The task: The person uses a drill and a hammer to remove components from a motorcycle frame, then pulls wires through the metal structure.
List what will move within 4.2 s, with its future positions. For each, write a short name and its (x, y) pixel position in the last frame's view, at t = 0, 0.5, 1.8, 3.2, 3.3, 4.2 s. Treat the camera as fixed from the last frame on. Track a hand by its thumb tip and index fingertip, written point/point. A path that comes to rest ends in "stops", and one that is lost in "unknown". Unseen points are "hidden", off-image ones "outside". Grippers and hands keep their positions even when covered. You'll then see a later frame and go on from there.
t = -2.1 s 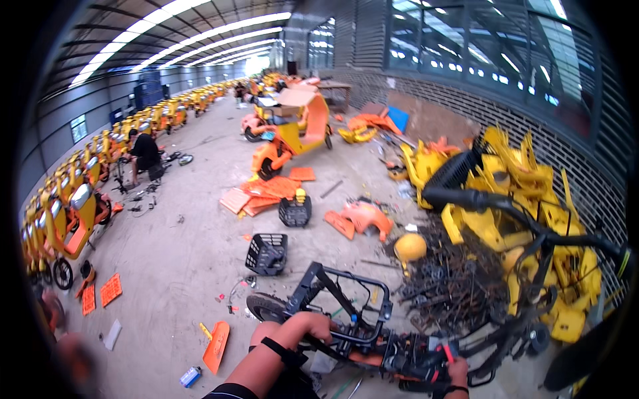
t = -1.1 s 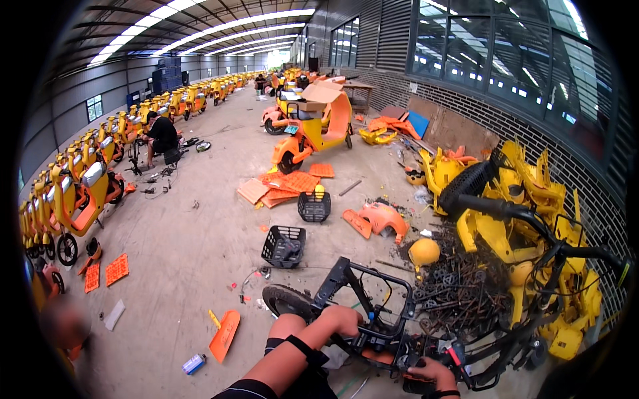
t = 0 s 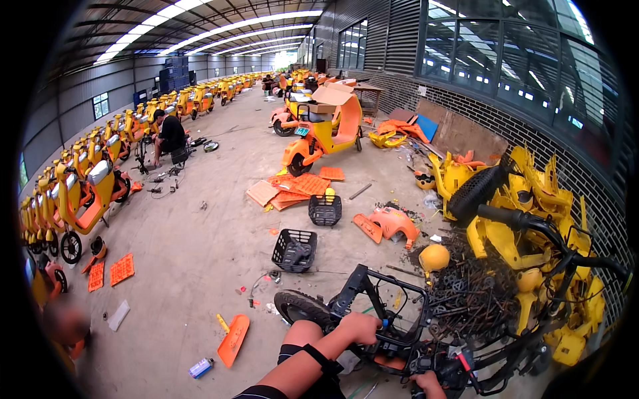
grey and red cordless impact drill: (421, 373) (422, 376) (448, 374) (458, 330) (458, 322) (459, 301)
left hand: (370, 339)/(376, 329) (373, 338)/(376, 330) (371, 336)/(378, 325) (370, 336)/(373, 326) (368, 335)/(372, 325) (384, 334)/(389, 317)
right hand: (409, 380)/(413, 377) (415, 378)/(421, 375) (441, 371)/(439, 360) (445, 337)/(444, 336) (447, 331)/(448, 333) (452, 315)/(463, 292)

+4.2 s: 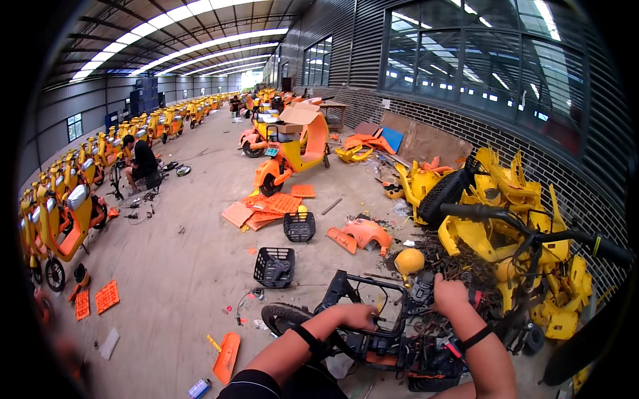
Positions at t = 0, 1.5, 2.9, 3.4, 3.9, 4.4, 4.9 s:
grey and red cordless impact drill: (439, 293) (448, 308) (446, 308) stops
left hand: (374, 330)/(376, 315) (436, 273)/(434, 279) (434, 273)/(436, 278) (436, 273)/(436, 278) (435, 271)/(435, 277) (435, 270)/(435, 277) (428, 272)/(429, 277)
right hand: (434, 306)/(441, 284) (440, 296)/(445, 290) (439, 294)/(445, 289) (444, 291)/(445, 290) (443, 291)/(445, 290) (443, 290)/(445, 289) (435, 288)/(437, 287)

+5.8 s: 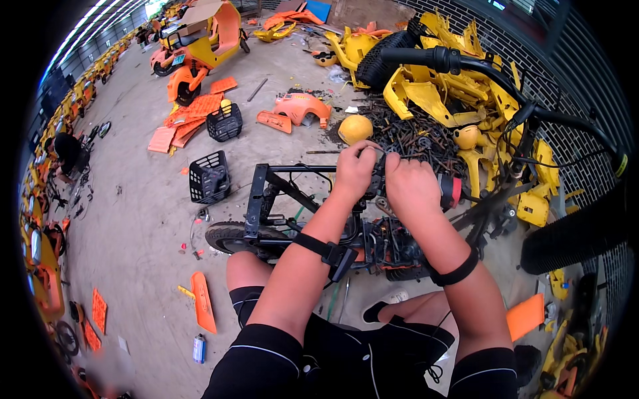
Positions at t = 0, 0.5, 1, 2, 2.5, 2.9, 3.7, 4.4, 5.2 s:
grey and red cordless impact drill: (411, 183) (411, 176) (414, 179) (413, 178) (403, 169) (397, 163) (399, 163) (414, 190) (397, 177)
left hand: (371, 149)/(378, 151) (372, 139)/(371, 150) (375, 136)/(375, 150) (375, 136)/(379, 148) (361, 134)/(370, 143) (350, 136)/(362, 143) (359, 135)/(366, 147) (380, 148)/(388, 152) (350, 144)/(366, 147)
right hand: (395, 171)/(398, 166) (398, 169)/(399, 160) (400, 174)/(402, 159) (397, 189)/(403, 159) (391, 168)/(391, 152) (386, 164)/(383, 148) (394, 183)/(389, 152) (403, 176)/(408, 169) (382, 167)/(388, 157)

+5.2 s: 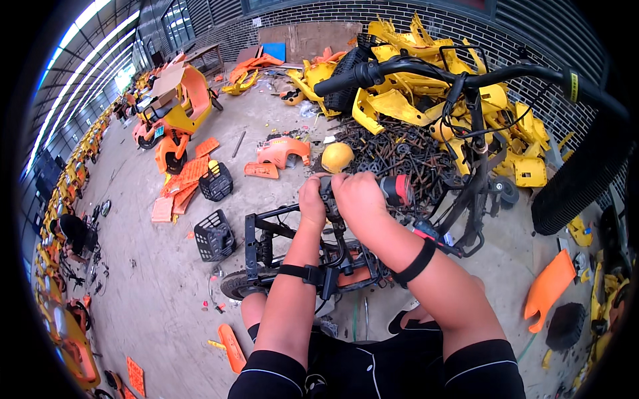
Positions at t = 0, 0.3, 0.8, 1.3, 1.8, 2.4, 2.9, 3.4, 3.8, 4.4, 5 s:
grey and red cordless impact drill: (363, 194) (363, 186) (360, 183) (362, 180) (375, 196) (378, 213) (373, 189) (364, 180) (357, 184) (375, 220) (373, 198)
left hand: (314, 178)/(330, 176) (316, 171)/(329, 171) (319, 168)/(330, 177) (321, 167)/(329, 175) (328, 177)/(340, 176) (333, 188)/(345, 187) (328, 170)/(338, 172) (319, 172)/(331, 182) (311, 175)/(323, 180) (328, 198)/(339, 194) (329, 179)/(337, 174)
right hand: (346, 189)/(349, 179) (347, 184)/(347, 178) (359, 200)/(348, 173) (351, 185)/(348, 174) (359, 187)/(362, 182) (363, 204)/(367, 194) (360, 183)/(359, 177) (353, 189)/(347, 175) (343, 178)/(344, 175) (360, 214)/(363, 202) (359, 190)/(361, 183)

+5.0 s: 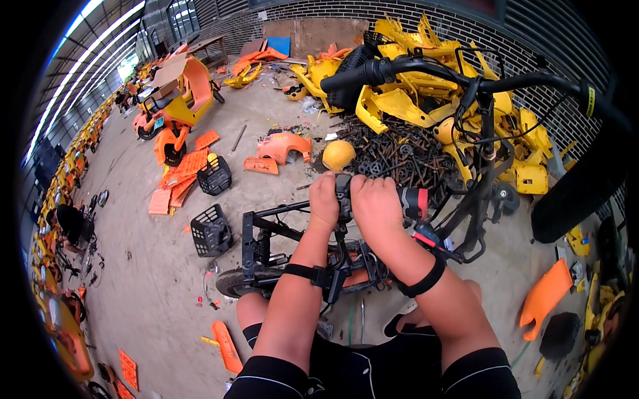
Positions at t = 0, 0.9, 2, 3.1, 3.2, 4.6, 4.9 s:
grey and red cordless impact drill: (377, 200) (379, 194) (366, 187) (385, 269) (382, 258) (376, 263) (376, 263)
red-handled claw hammer: hidden hidden hidden hidden hidden (383, 244) (393, 233)
left hand: (333, 178)/(341, 174) (336, 164)/(346, 174) (317, 168)/(329, 179) (288, 251)/(288, 249) (287, 252)/(287, 252) (292, 255)/(289, 258) (296, 254)/(292, 259)
right hand: (363, 191)/(367, 184) (363, 187)/(366, 178) (359, 182)/(354, 173) (383, 278)/(394, 270) (378, 269)/(391, 261) (381, 260)/(392, 262) (399, 248)/(409, 251)

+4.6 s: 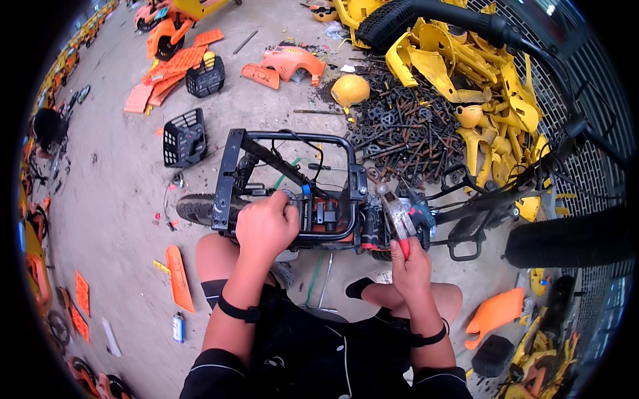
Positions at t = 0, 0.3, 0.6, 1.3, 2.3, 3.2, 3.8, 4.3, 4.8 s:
red-handled claw hammer: (398, 223) (408, 211) (395, 226) (422, 225) (440, 227) (408, 253) (411, 223) (391, 266) (402, 256)
left hand: (284, 207)/(279, 210) (290, 207)/(283, 212) (292, 205)/(284, 210) (296, 205)/(288, 210) (301, 201)/(292, 207) (299, 204)/(289, 208) (299, 204)/(290, 210) (294, 203)/(286, 208) (293, 202)/(284, 208)
right hand: (392, 243)/(401, 248) (410, 232)/(418, 238) (398, 246)/(407, 248) (409, 243)/(416, 248) (430, 245)/(435, 255) (400, 243)/(408, 243) (417, 231)/(423, 239) (392, 237)/(404, 249) (407, 250)/(414, 262)

